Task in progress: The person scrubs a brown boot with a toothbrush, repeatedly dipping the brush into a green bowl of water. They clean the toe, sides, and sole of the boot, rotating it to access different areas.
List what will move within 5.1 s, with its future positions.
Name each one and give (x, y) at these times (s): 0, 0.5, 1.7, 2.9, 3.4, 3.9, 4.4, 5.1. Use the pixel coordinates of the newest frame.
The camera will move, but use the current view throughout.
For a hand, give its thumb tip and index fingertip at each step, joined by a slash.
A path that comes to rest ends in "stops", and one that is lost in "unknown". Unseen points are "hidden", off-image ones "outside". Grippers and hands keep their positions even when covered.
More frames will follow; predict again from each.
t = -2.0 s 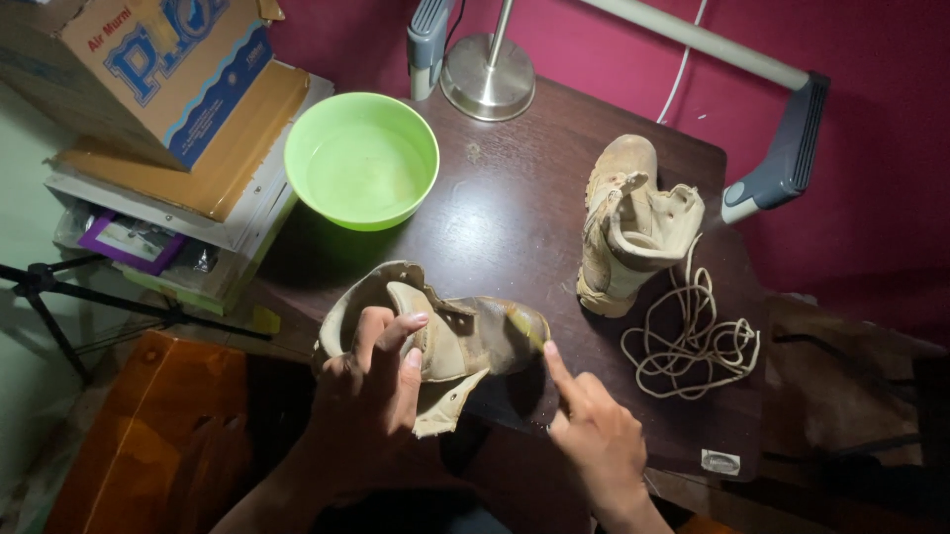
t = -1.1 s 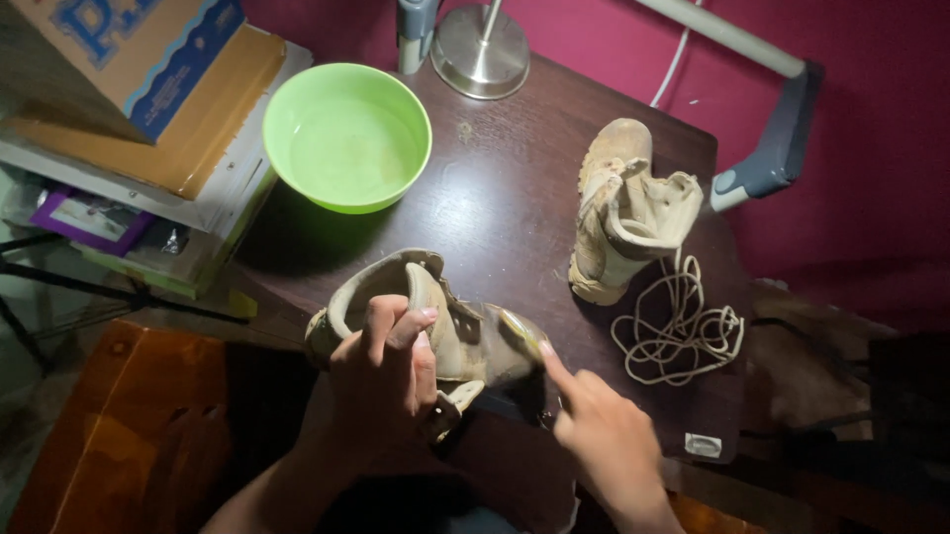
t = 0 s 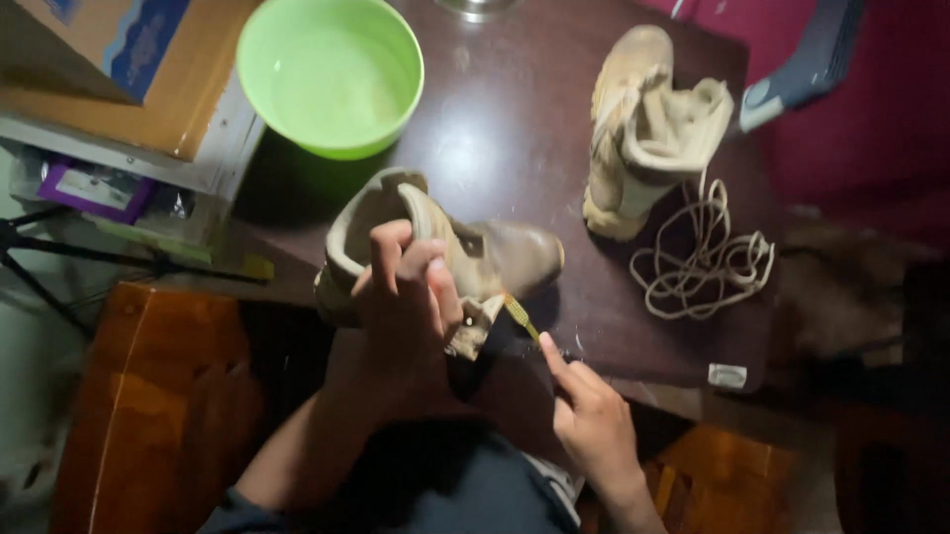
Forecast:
tan and brown boot: (448, 264) (463, 275) (461, 285) (451, 274) (472, 267) (466, 275) (464, 300) (438, 306)
yellow-green toothbrush: (528, 326) (543, 330) (545, 281) (580, 255) (574, 266) (583, 248) (566, 255) (577, 241)
left hand: (423, 265)/(430, 247) (432, 268)/(440, 245) (429, 311)/(434, 294) (425, 267)/(436, 261) (429, 276)/(428, 262) (434, 301)/(436, 288) (476, 379)/(460, 368) (499, 390)/(496, 395)
right hand: (574, 406)/(546, 338) (557, 387)/(556, 343) (571, 366)/(552, 300) (597, 333)/(583, 273) (576, 323)/(582, 275) (592, 312)/(590, 261) (590, 333)/(581, 271) (591, 332)/(580, 256)

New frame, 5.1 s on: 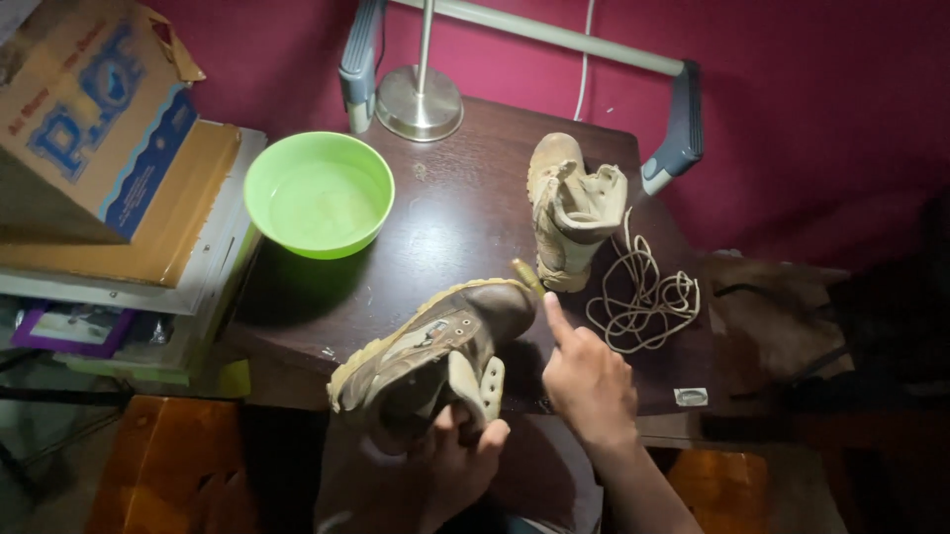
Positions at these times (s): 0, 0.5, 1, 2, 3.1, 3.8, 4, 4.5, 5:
tan and brown boot: (433, 356) (435, 362) (439, 353) (465, 336) (466, 317) (468, 307) (468, 303) (460, 308) (441, 340)
yellow-green toothbrush: (536, 285) (513, 301) (506, 317) (532, 308) (569, 277) (547, 309) (544, 313) (573, 290) (517, 341)
left hand: (496, 420)/(495, 424) (489, 426)/(501, 428) (493, 417)/(504, 423) (487, 401)/(504, 401) (461, 363)/(469, 350) (446, 337)/(454, 325) (444, 317)/(452, 306) (484, 352)/(459, 320) (423, 337)/(397, 319)
right hand: (562, 355)/(541, 297) (553, 358)/(530, 305) (565, 372)/(534, 314) (568, 366)/(550, 318) (578, 328)/(573, 288) (560, 365)/(558, 323) (570, 374)/(557, 326) (597, 342)/(581, 302) (569, 367)/(545, 337)

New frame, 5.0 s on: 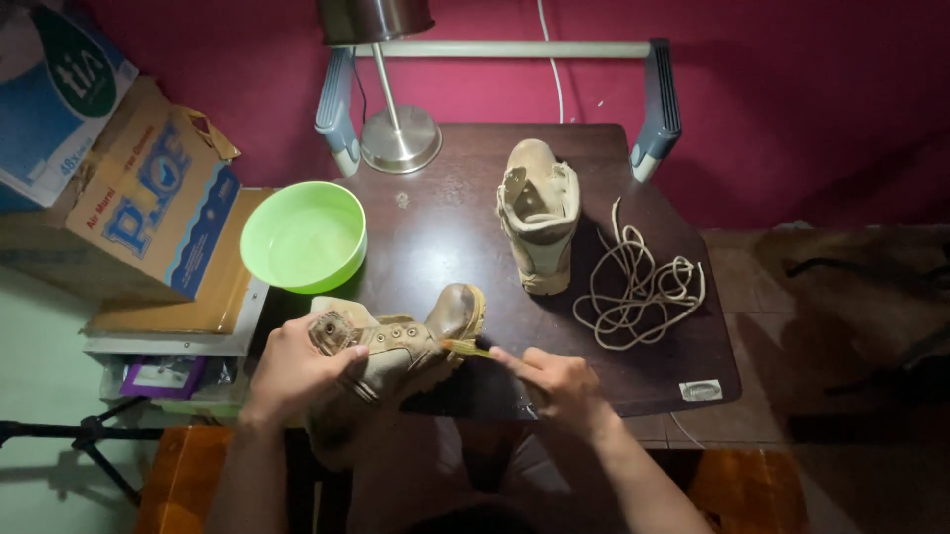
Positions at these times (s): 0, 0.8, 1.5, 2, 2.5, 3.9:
yellow-green toothbrush: (475, 350) (491, 283) (480, 305) (480, 294) (458, 341) (485, 321)
left hand: (367, 354)/(348, 340) (360, 343)/(344, 329) (356, 343)/(344, 328) (352, 343)/(344, 325) (353, 342)/(349, 324) (358, 352)/(356, 332)
right hand: (531, 371)/(501, 343) (542, 331)/(501, 298) (524, 339)/(485, 312) (528, 327)/(492, 304) (521, 346)/(478, 328) (546, 358)/(499, 323)

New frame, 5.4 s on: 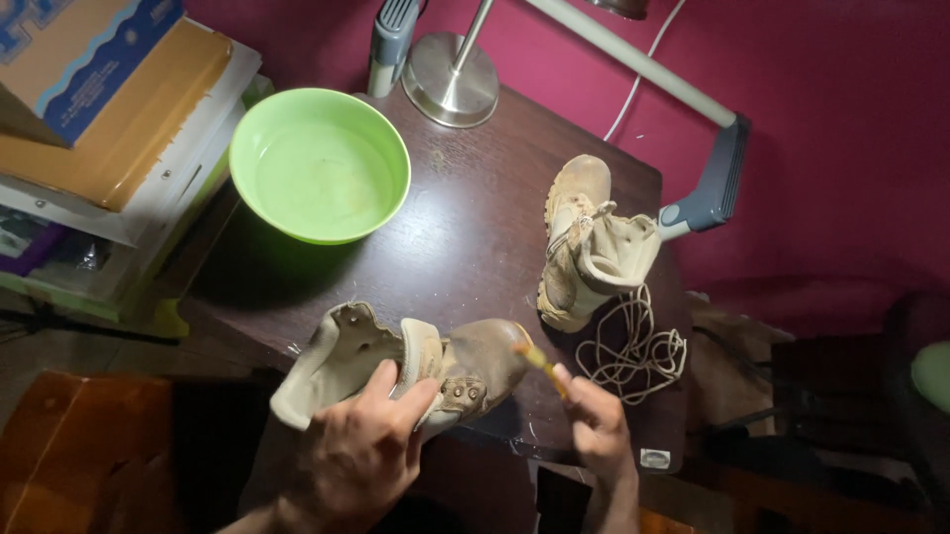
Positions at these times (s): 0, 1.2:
tan and brown boot: (413, 377) (434, 397)
yellow-green toothbrush: (542, 363) (515, 364)
left hand: (417, 420)/(440, 387) (449, 447)/(466, 438)

